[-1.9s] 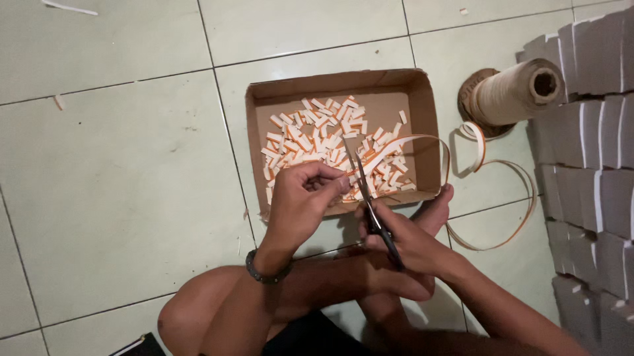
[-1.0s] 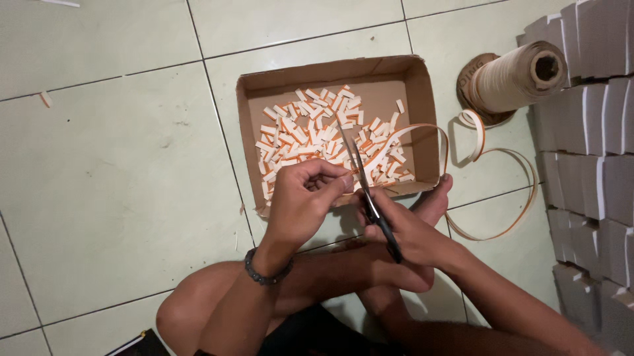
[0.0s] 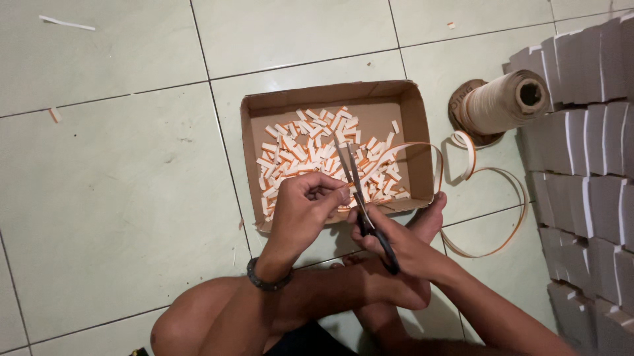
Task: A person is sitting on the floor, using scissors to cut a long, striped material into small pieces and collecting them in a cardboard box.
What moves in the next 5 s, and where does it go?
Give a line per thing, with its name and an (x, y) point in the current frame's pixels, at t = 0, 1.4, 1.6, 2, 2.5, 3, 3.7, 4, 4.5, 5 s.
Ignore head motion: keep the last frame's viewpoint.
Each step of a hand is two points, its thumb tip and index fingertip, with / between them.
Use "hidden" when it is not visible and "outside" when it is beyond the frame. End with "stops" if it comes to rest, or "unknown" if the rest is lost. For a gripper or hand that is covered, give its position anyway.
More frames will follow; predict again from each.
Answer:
black-handled scissors: (363, 211) (364, 138) (365, 139) (375, 141) (412, 142) (414, 151) (377, 160) (377, 161) (384, 164) (410, 165)
long white and orange striped ribbon: (391, 151) (347, 157) (351, 163) (350, 159) (372, 169) (376, 175) (364, 186) (365, 187) (365, 190) (370, 191)
left hand: (345, 193)/(348, 187) (324, 179)/(324, 165) (325, 182)/(324, 170) (322, 178)/(323, 169) (329, 178)/(328, 162) (333, 179)/(338, 172) (352, 186)/(357, 176) (354, 188)/(361, 185) (355, 192)/(363, 189) (358, 193)/(357, 176)
right hand: (356, 238)/(350, 229) (374, 154)/(368, 131) (379, 157)/(371, 132) (389, 156)/(383, 130) (415, 170)/(412, 139) (418, 176)/(412, 150) (371, 190)/(365, 158) (373, 192)/(368, 160) (372, 197)/(371, 160) (380, 197)/(384, 163)

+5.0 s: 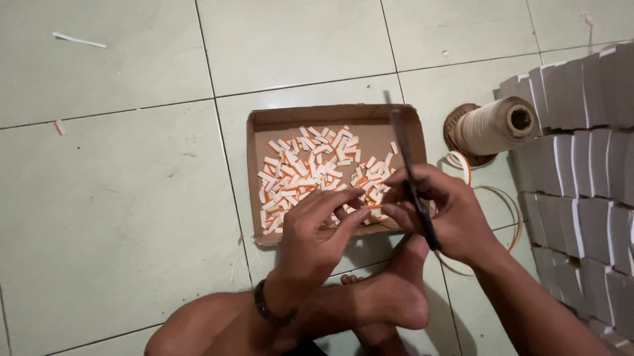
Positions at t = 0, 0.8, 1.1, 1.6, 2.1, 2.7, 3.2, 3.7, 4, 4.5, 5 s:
black-handled scissors: (412, 183) (426, 189) (426, 193) (398, 208) (384, 215) (397, 241) (374, 229) (365, 226) (364, 226) stops
long white and orange striped ribbon: (374, 207) (380, 217) (380, 219) (376, 224) (407, 179) (366, 166) (380, 165) (384, 175) stops
left hand: (364, 208)/(363, 192) (368, 225)/(371, 222) (368, 225)/(370, 223) (372, 233)/(373, 217) (402, 299)/(398, 232) (327, 198)/(327, 198) (341, 206)/(341, 210) (342, 213)/(347, 206) stops
right hand: (383, 213)/(387, 180) (391, 221)/(401, 199) (390, 222)/(400, 199) (382, 224)/(387, 205) (375, 225)/(377, 208) (386, 271)/(373, 233) (375, 262)/(369, 250) (364, 262)/(355, 241) (364, 264)/(354, 241) (363, 261)/(358, 241) (359, 258)/(353, 242)

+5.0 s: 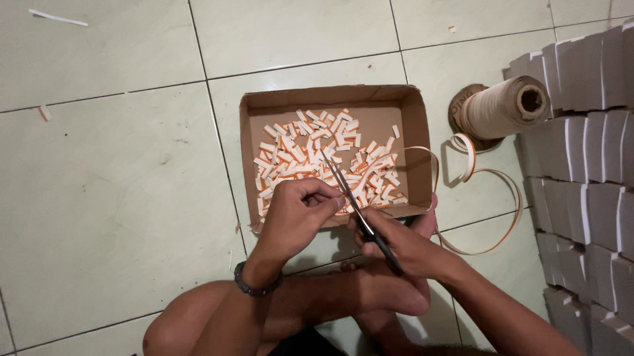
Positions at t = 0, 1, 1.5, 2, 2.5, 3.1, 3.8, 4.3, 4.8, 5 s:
black-handled scissors: (358, 213) (371, 144) (410, 136) (421, 137) (379, 176) (405, 172) (404, 181) (402, 186) (380, 194) (371, 193)
long white and orange striped ribbon: (380, 160) (347, 171) (371, 167) (377, 172) (369, 193) (370, 195) (373, 200) (372, 202) (370, 212) (367, 212)
left hand: (336, 204)/(344, 195) (321, 184)/(325, 178) (332, 180)/(334, 179) (336, 180)/(346, 174) (353, 195)/(365, 192) (361, 204)/(361, 187) (362, 203)/(364, 194) (357, 206)/(364, 203) (362, 213)/(372, 207) (360, 208)/(365, 205)
right hand: (356, 248)/(351, 231) (394, 159)/(384, 138) (410, 160)/(413, 135) (419, 168)/(420, 141) (377, 200)/(370, 168) (380, 201)/(389, 175) (383, 210)/(390, 178) (381, 209)/(389, 182) (375, 210)/(377, 190) (370, 211)/(369, 184)

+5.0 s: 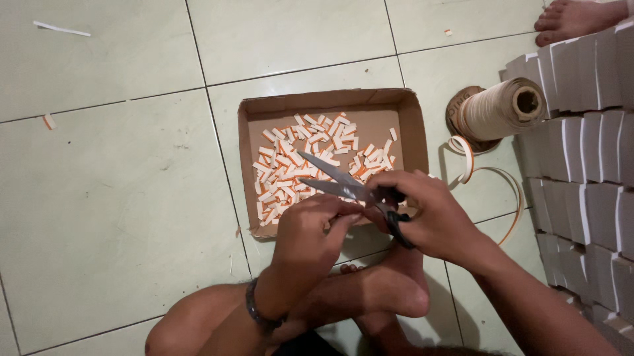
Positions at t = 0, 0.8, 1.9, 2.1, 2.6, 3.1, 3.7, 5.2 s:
black-handled scissors: (367, 195) (357, 217) (354, 210) (354, 210) (352, 209) (354, 206) (376, 137) (385, 170)
long white and orange striped ribbon: (364, 214) (378, 154) (380, 165) (380, 165) (381, 168) (406, 139) (352, 154) (357, 177)
left hand: (356, 210)/(361, 207) (327, 187)/(330, 182) (333, 190)/(336, 184) (335, 189)/(338, 184) (335, 191)/(338, 185) (330, 189)/(336, 183) (331, 180)/(333, 179) (329, 182)/(321, 163)
right hand: (366, 213)/(364, 186) (350, 246)/(348, 226) (348, 238)/(340, 220) (346, 237)/(340, 218) (344, 237)/(339, 222) (348, 234)/(344, 218) (394, 155)/(392, 134) (399, 187)/(388, 158)

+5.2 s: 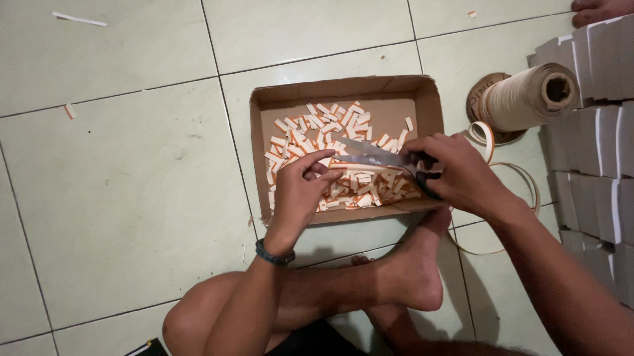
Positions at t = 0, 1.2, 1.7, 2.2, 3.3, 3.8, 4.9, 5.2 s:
black-handled scissors: (399, 161) (410, 160) (399, 172) (410, 171) (411, 177) (416, 177) (403, 248) (376, 229)
long white and orange striped ribbon: (369, 168) (377, 183) (377, 189) (376, 185) (381, 189) (383, 189) (389, 155) (398, 152)
left hand: (340, 174)/(333, 154) (370, 185)/(367, 179) (371, 192)/(372, 184) (367, 187)/(366, 184) (373, 193)/(378, 184) (372, 192)/(378, 183) (339, 170)/(342, 171) (338, 172)/(340, 172)
right hand: (413, 179)/(402, 150) (388, 189)/(392, 157) (380, 200)/(386, 166) (386, 196)/(395, 163) (389, 199)/(402, 167) (391, 196)/(402, 166) (383, 262)/(381, 229) (368, 255)/(370, 246)

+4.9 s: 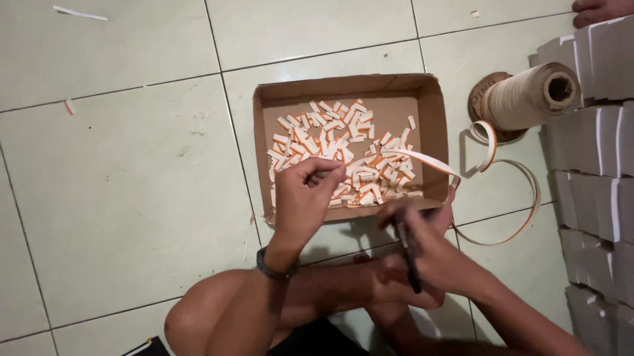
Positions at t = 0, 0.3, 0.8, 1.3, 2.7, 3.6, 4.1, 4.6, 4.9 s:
black-handled scissors: (406, 245) (378, 227) (375, 202) (375, 202) (393, 123) (425, 148) (410, 157) (403, 165) (425, 170)
long white and orange striped ribbon: (393, 152) (402, 150) (410, 161) (410, 160) (376, 169) (381, 162) (381, 178) (386, 186) (388, 184)
left hand: (343, 168)/(346, 169) (342, 170)/(344, 169) (355, 184)/(357, 177) (358, 185)/(361, 178) (346, 172)/(350, 168) (346, 165)/(341, 139) (376, 182)/(374, 172) (379, 186)/(382, 183) (380, 187)/(379, 171)
right hand: (386, 259)/(384, 226) (371, 252)/(373, 243) (365, 238)/(365, 215) (367, 238)/(366, 216) (411, 145)/(412, 121) (423, 174)/(421, 148) (390, 190)/(396, 156) (388, 198)/(394, 166) (397, 196)/(403, 163)

